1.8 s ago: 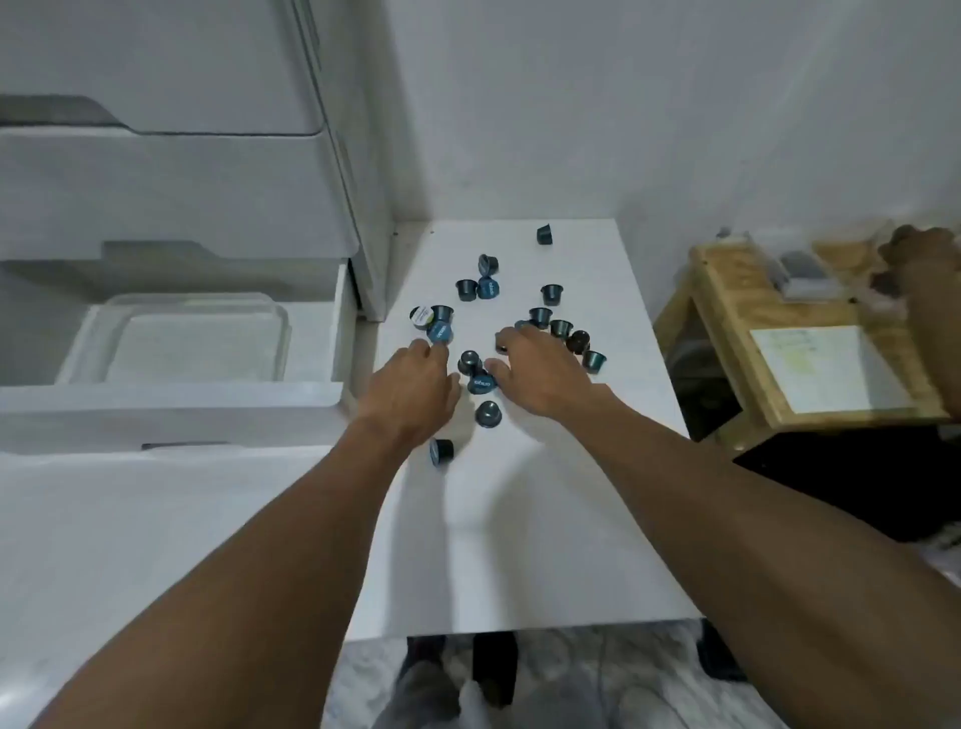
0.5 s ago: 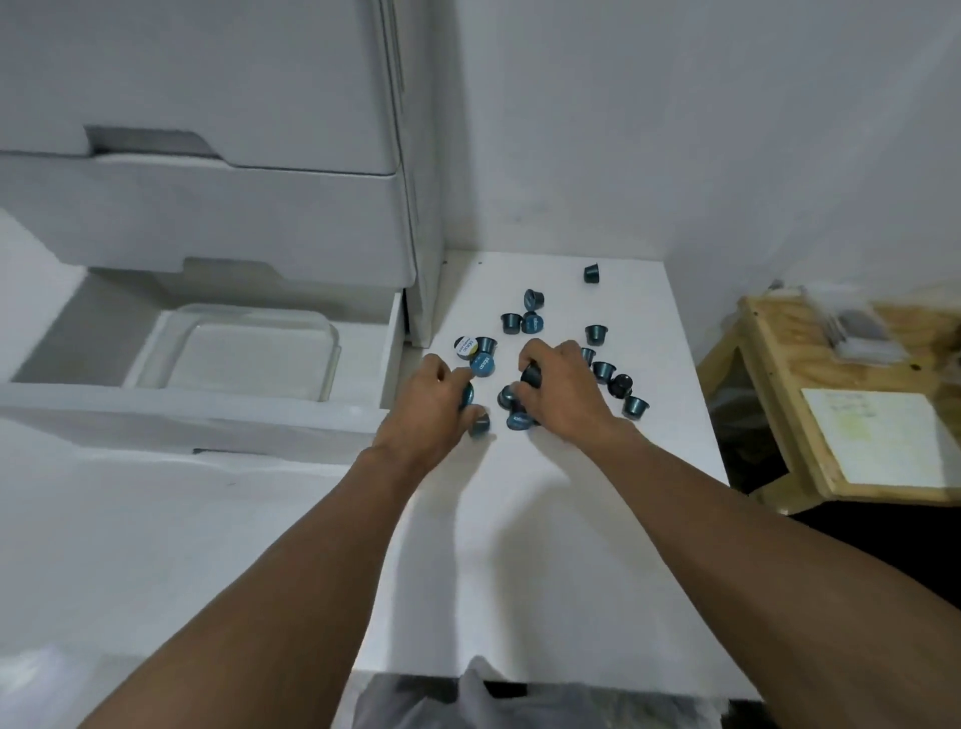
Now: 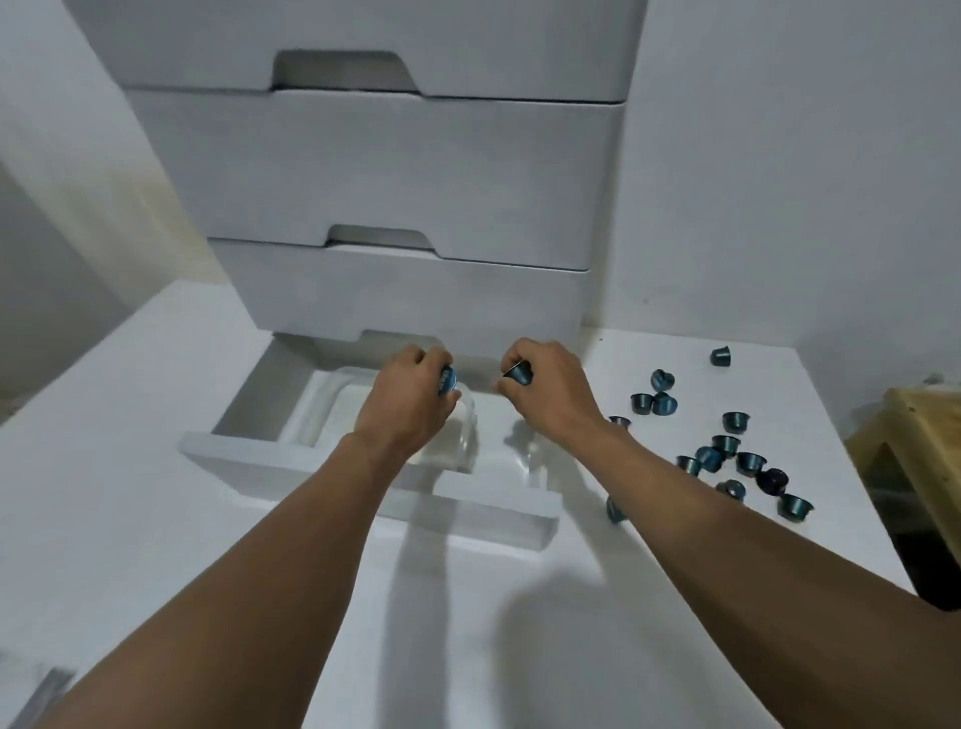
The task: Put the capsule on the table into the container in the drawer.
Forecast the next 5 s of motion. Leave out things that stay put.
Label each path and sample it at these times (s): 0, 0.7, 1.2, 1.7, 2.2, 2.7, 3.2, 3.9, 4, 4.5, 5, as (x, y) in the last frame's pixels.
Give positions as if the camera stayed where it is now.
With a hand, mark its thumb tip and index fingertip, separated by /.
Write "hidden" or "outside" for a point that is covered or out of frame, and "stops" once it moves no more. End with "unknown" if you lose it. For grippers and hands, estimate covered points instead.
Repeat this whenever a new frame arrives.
blue coffee capsule: (446, 379) (334, 402) (335, 436) (323, 444) (316, 452) (328, 452) stops
blue coffee capsule: (520, 371) (386, 415) (376, 441) (349, 453) (340, 455) hidden hidden (345, 458) stops
blue coffee capsule: (614, 510) (614, 510) (614, 510) (614, 510) (614, 510) (614, 510) (614, 510) (628, 506) (626, 507) (629, 513) (650, 484)
blue coffee capsule: (664, 507) (664, 507) (664, 507) (664, 507) (664, 507) (664, 507) (664, 507) (663, 508) (661, 509) (655, 517) (697, 489)
left hand: (457, 391)/(444, 362) (341, 420)/(352, 403) (338, 454)/(348, 436) (329, 448)/(339, 438) (319, 446)/(333, 435) (393, 383)/(393, 367) (609, 539)/(597, 507) (637, 506)/(629, 489) (636, 508)/(629, 494) (633, 502)/(630, 497) (676, 495)/(664, 464)
right hand: (494, 382)/(505, 373) (391, 424)/(389, 416) (380, 455)/(378, 439) (357, 453)/(357, 452) (349, 452)/(351, 451) (452, 395)/(465, 391) (680, 555)/(680, 527) (676, 504)/(672, 499) (669, 500)/(669, 496) (657, 508)/(654, 495) (711, 496)/(709, 482)

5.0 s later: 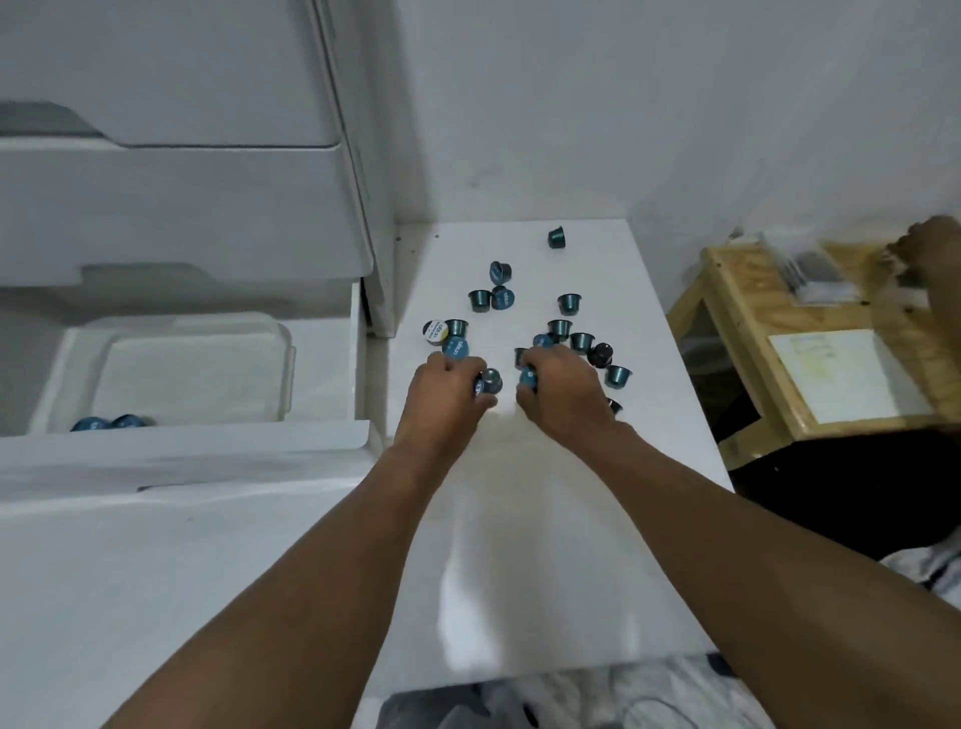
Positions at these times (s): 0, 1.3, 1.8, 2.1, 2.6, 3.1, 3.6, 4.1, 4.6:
blue coffee capsule: (479, 385) (69, 364) (144, 386) (174, 399) (182, 406) (176, 427) (172, 431) hidden hidden
blue coffee capsule: (529, 379) (183, 360) (217, 388) (224, 399) (227, 403) (213, 425) (205, 428) hidden hidden
left hand: (491, 394)/(481, 364) (49, 392)/(56, 346) (128, 395)/(139, 371) (159, 409)/(174, 387) (165, 395)/(183, 388) (165, 415)/(183, 410) (159, 415)/(182, 404) (119, 353)/(122, 322) (383, 471)/(393, 426)
right hand: (528, 386)/(528, 373) (148, 383)/(140, 348) (195, 387)/(195, 378) (201, 400)/(207, 384) (213, 391)/(218, 387) (201, 416)/(201, 413) (195, 415)/(200, 409) (213, 343)/(239, 322) (494, 485)/(507, 457)

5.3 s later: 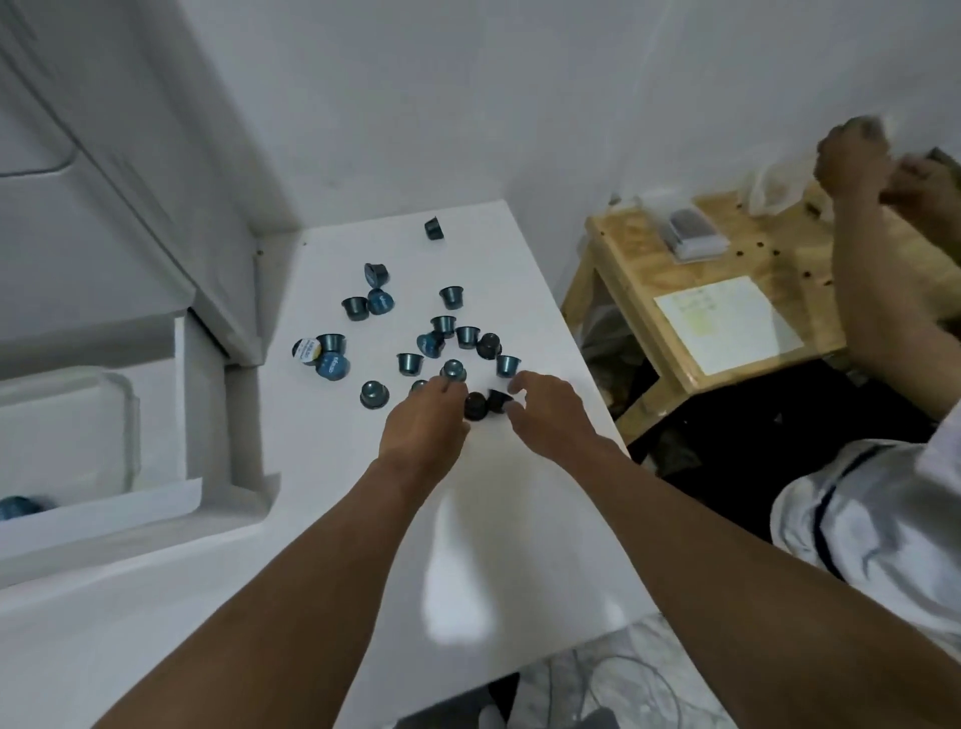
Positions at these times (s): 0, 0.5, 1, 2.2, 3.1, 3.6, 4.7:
dark blue coffee capsule: (475, 406) (479, 401) (447, 393) outside outside (6, 480) (24, 513)
dark blue coffee capsule: (499, 401) (495, 392) (504, 393) outside (40, 453) (63, 467) (72, 495)
left hand: (462, 419)/(457, 398) (476, 395)/(468, 392) (451, 407)/(456, 372) outside outside (3, 497)/(36, 455) (29, 495)/(58, 487)
right hand: (513, 402)/(512, 391) (489, 392)/(491, 382) (505, 408)/(510, 401) outside (48, 469)/(37, 434) (64, 482)/(60, 449) (70, 481)/(72, 471)

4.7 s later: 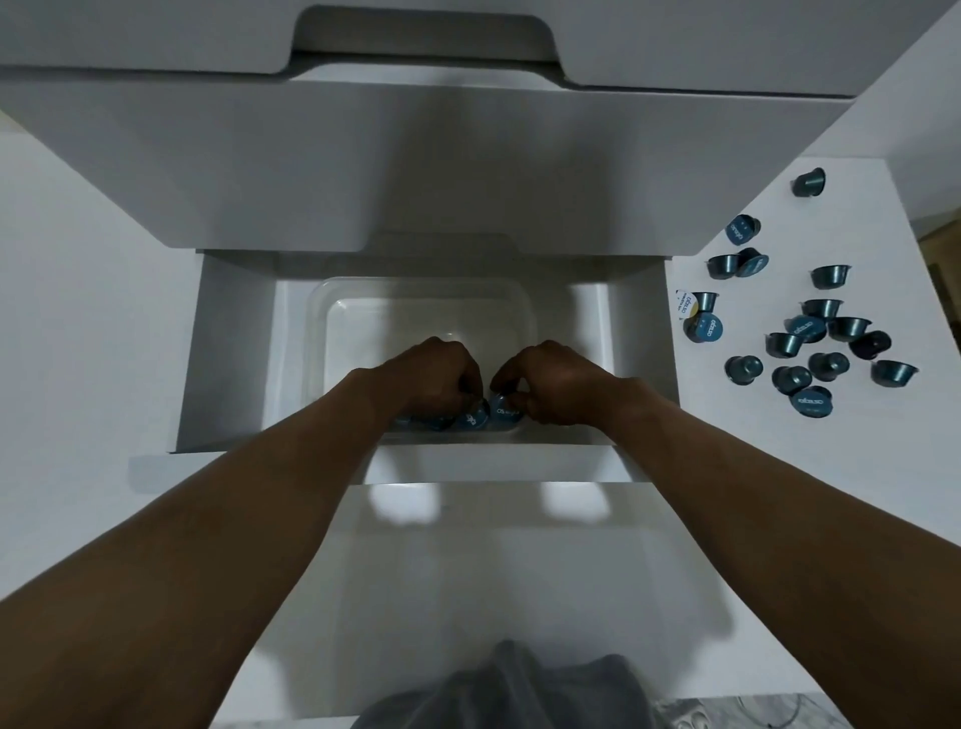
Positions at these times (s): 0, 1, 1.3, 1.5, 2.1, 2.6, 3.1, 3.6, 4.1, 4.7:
white-lidded coffee capsule: (743, 368) (743, 368) (743, 368) (743, 368) (743, 368) (743, 368) (755, 375) (824, 417) (896, 503) (481, 663)
blue coffee capsule: (812, 401) (812, 401) (812, 401) (812, 401) (812, 401) (809, 401) (795, 405) (850, 411) (936, 433) (634, 535)
left hand: (472, 400)/(481, 395) (553, 364)/(519, 335) (720, 519)/(688, 465) (807, 585)/(781, 519) (890, 515)/(855, 477) (794, 401)/(777, 372) (754, 377)/(750, 367) (838, 434)/(833, 401) (954, 512)/(912, 488) (521, 711)/(475, 630)
right hand: (508, 397)/(492, 383) (683, 358)/(686, 332) (879, 536)/(875, 479) (958, 600)/(960, 539) outside (838, 422)/(829, 397) (823, 407)/(810, 391) (889, 424)/(864, 413) outside (647, 637)/(646, 558)

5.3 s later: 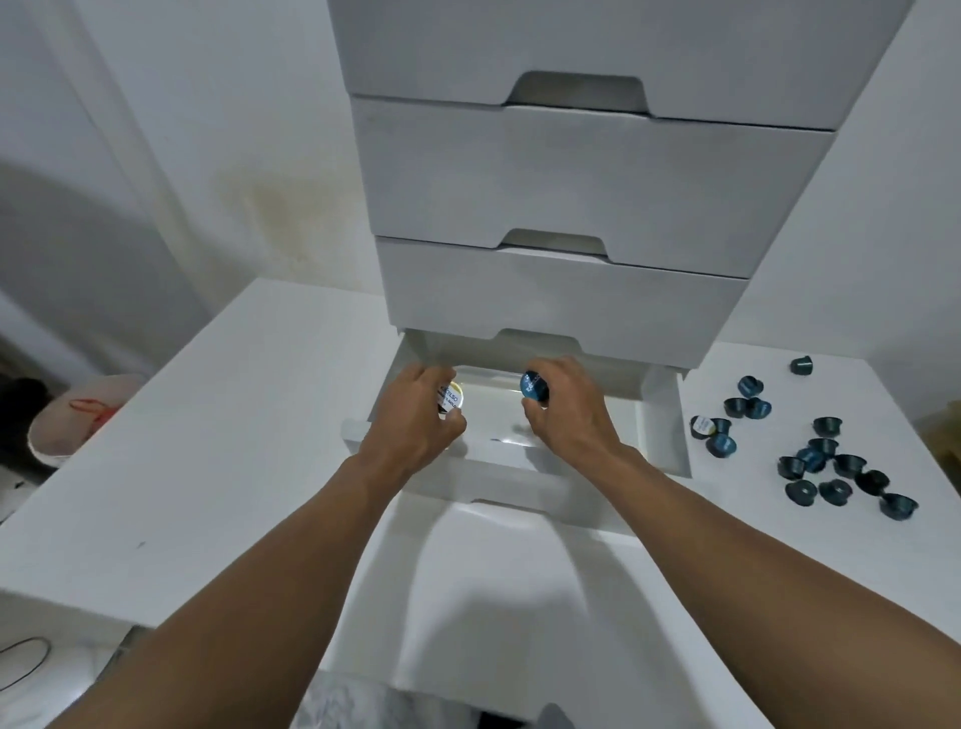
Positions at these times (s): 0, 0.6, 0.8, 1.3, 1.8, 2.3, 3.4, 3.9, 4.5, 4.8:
white-lidded coffee capsule: (451, 397) (453, 387) (455, 399) (462, 415) (459, 417) (453, 420) hidden hidden hidden hidden
blue coffee capsule: (533, 386) (523, 404) (499, 408) (489, 419) (486, 421) (474, 426) stops
left hand: (454, 410)/(450, 376) (453, 402)/(460, 377) (453, 412)/(463, 395) (461, 423)/(472, 407) (449, 420)/(470, 409) (448, 421)/(468, 407) (455, 399)/(452, 390) (542, 438)/(531, 427) (890, 591)/(857, 557) outside
right hand: (531, 402)/(524, 377) (519, 410)/(519, 388) (495, 416)/(497, 396) (489, 428)/(486, 410) (493, 421)/(488, 410) (479, 425)/(476, 415) (509, 408)/(517, 403) (628, 462)/(639, 445) outside outside

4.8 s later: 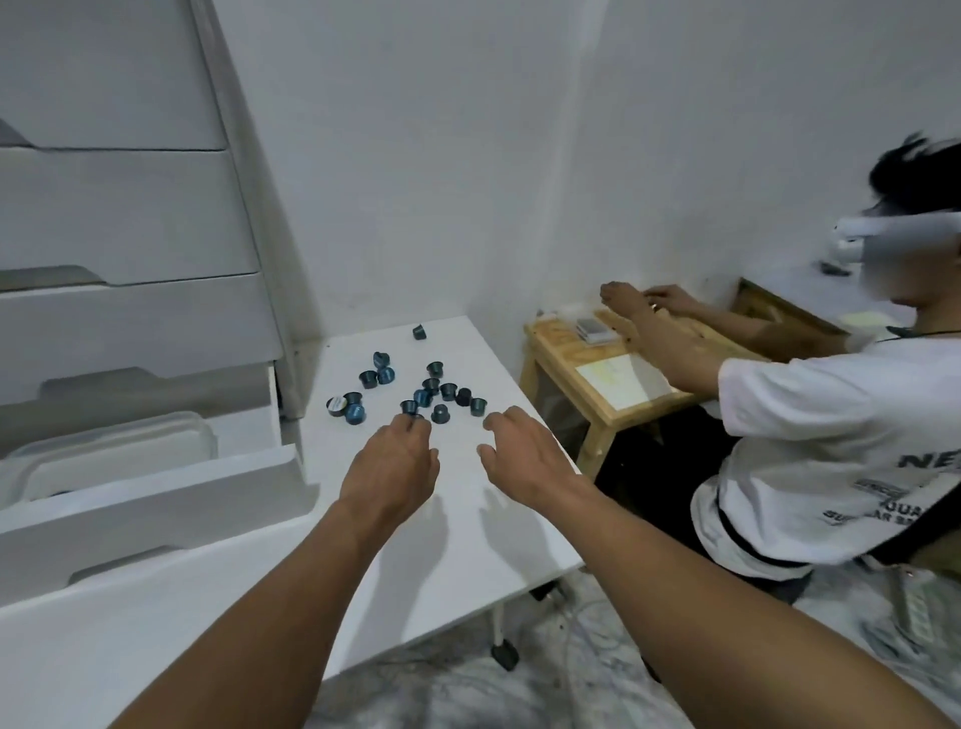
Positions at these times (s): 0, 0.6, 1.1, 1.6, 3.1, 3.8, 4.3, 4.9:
blue coffee capsule: (418, 424) (421, 424) (424, 424) (422, 432) (335, 404) (91, 466) (63, 437) (84, 461)
blue coffee capsule: (440, 413) (440, 413) (440, 413) (438, 417) (402, 377) (178, 436) (158, 411) (142, 455)
left hand: (431, 445)/(422, 432) (424, 399)/(422, 390) (419, 415)/(419, 413) (416, 417)/(417, 416) (353, 400)/(333, 398) (98, 474)/(79, 449) (59, 445)/(57, 414) (70, 464)/(80, 440)
right hand: (488, 441)/(492, 426) (468, 412)/(468, 403) (447, 408)/(443, 400) (443, 416)/(440, 415) (406, 384)/(408, 372) (167, 458)/(164, 422) (155, 428)/(139, 401) (145, 460)/(133, 446)

